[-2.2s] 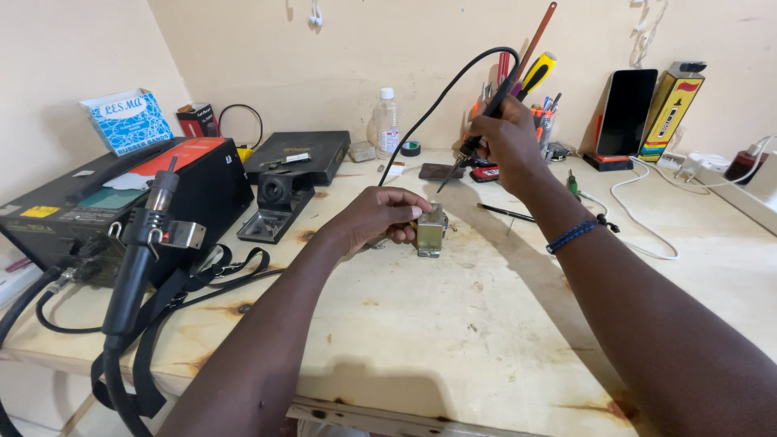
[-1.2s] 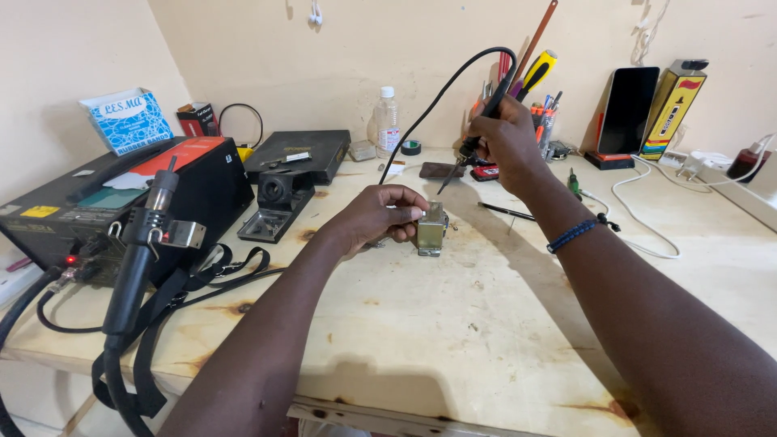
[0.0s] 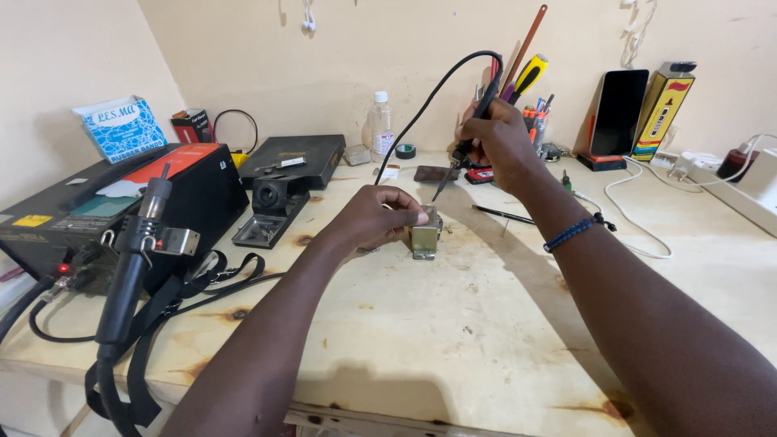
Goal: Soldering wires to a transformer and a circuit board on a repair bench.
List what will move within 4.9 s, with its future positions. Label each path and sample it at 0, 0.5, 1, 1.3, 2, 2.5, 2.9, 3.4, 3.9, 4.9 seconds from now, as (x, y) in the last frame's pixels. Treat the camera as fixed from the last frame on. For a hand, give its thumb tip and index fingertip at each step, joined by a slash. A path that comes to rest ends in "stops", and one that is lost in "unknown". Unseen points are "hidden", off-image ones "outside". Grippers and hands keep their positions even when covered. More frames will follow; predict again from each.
black corded soldering iron: (469, 136) (466, 139) (466, 138) (462, 142) (458, 144) (460, 142) (483, 130) (493, 134) (483, 134) (485, 129)
left hand: (420, 220)/(422, 212) (410, 218)/(416, 206) (407, 220)/(409, 218) (407, 219)/(410, 218) (409, 215)/(409, 221) (407, 213)/(410, 219) (405, 215)/(409, 218) (394, 201)/(405, 194) (411, 184)/(424, 176) (403, 187)/(422, 175)
right hand: (459, 132)/(461, 123) (456, 136)/(458, 127) (454, 138)/(457, 127) (449, 141)/(453, 131) (447, 143)/(450, 134) (449, 141)/(452, 132) (470, 138)/(473, 130) (484, 140)/(489, 138) (468, 143)/(474, 143) (475, 135)/(478, 136)

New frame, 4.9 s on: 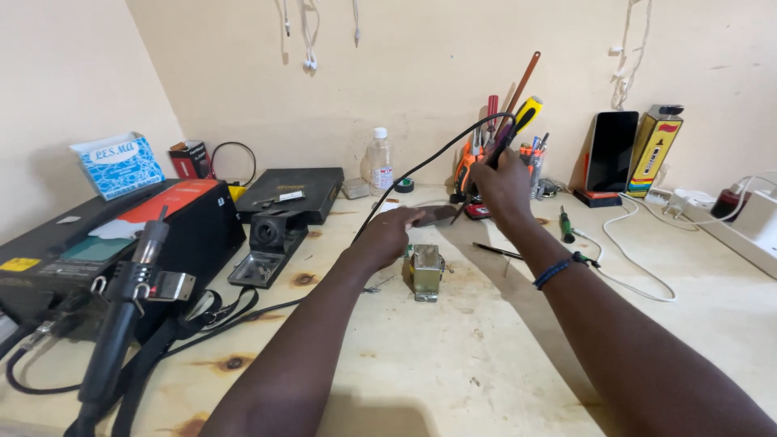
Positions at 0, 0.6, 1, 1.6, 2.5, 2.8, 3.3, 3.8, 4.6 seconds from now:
black corded soldering iron: (484, 170) (466, 178) (462, 182) (463, 179) (463, 178) (458, 162) (421, 190) (421, 191) (448, 178)
short thin wire: hidden (411, 251) (418, 253) (413, 256) (410, 243) (415, 228) (412, 212) (413, 214) (413, 237)
left hand: (403, 226)/(423, 213) (402, 248)/(407, 257) (417, 250)/(410, 265) (417, 256)/(410, 266) (409, 237)/(409, 244) (412, 224)/(412, 230) (408, 214)/(411, 219) (408, 217)/(412, 217) (408, 230)/(411, 240)
right hand: (475, 175)/(478, 176) (459, 175)/(456, 166) (453, 185)/(451, 175) (455, 182)/(451, 172) (454, 177)/(451, 167) (444, 169)/(440, 158) (421, 217)/(416, 207) (423, 217)/(416, 208) (435, 168)/(428, 169)

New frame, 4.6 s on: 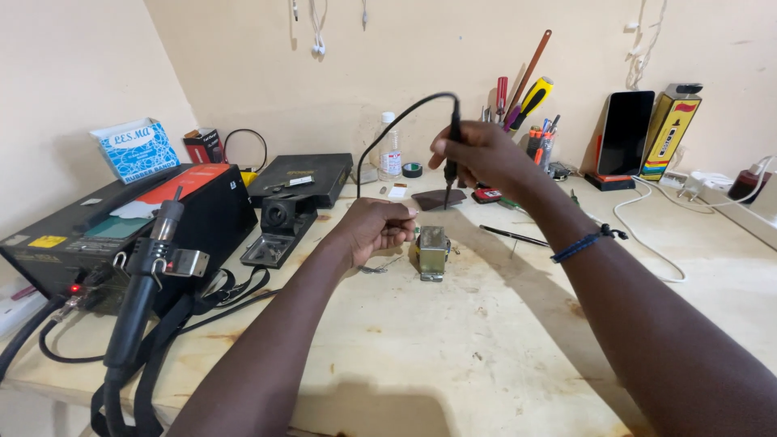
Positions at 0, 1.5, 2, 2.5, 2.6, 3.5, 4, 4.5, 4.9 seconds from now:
black corded soldering iron: (452, 158) (463, 164) (463, 164) (463, 166) (464, 167) (464, 168) (464, 168) (478, 163) (478, 164)
short thin wire: (418, 217) (418, 232) stops
left hand: (412, 210)/(415, 221) (414, 231)/(414, 238) (415, 231)/(413, 238) (414, 231)/(415, 239) (414, 231)/(414, 239) (413, 231)/(414, 239) (413, 230)/(415, 239) (413, 229)/(417, 231) (417, 233)/(420, 233)
right hand: (439, 147)/(432, 149) (450, 168)/(454, 153) (451, 168)/(453, 155) (452, 168)/(455, 156) (452, 169)/(454, 155) (452, 172)/(456, 155) (452, 173)/(456, 157) (471, 162)/(475, 150) (466, 163)/(469, 150)

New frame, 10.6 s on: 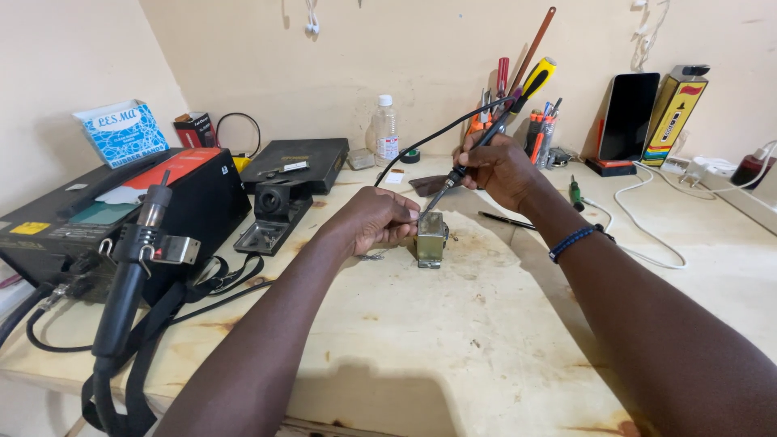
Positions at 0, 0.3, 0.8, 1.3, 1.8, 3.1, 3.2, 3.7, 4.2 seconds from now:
black corded soldering iron: (469, 158) (469, 157) (468, 157) (468, 157) (473, 151) (486, 163) (481, 164) (459, 183) (457, 183)
short thin wire: (418, 220) (418, 219) (417, 219) (417, 219) (417, 217) (421, 208) (422, 201) (431, 184) (430, 184)
left hand: (414, 215)/(415, 208) (413, 215)/(415, 208) (413, 215)/(415, 207) (414, 215)/(417, 207) (413, 215)/(415, 207) (418, 208)/(423, 206) (417, 199)/(424, 196) (423, 181)/(430, 178) (425, 180)/(430, 180)
right hand: (459, 160)/(460, 147) (459, 160)/(461, 146) (456, 161)/(460, 146) (457, 160)/(461, 147) (464, 152)/(469, 143) (473, 153)/(474, 147) (466, 153)/(466, 147) (445, 190)/(441, 181) (440, 188)/(436, 178)

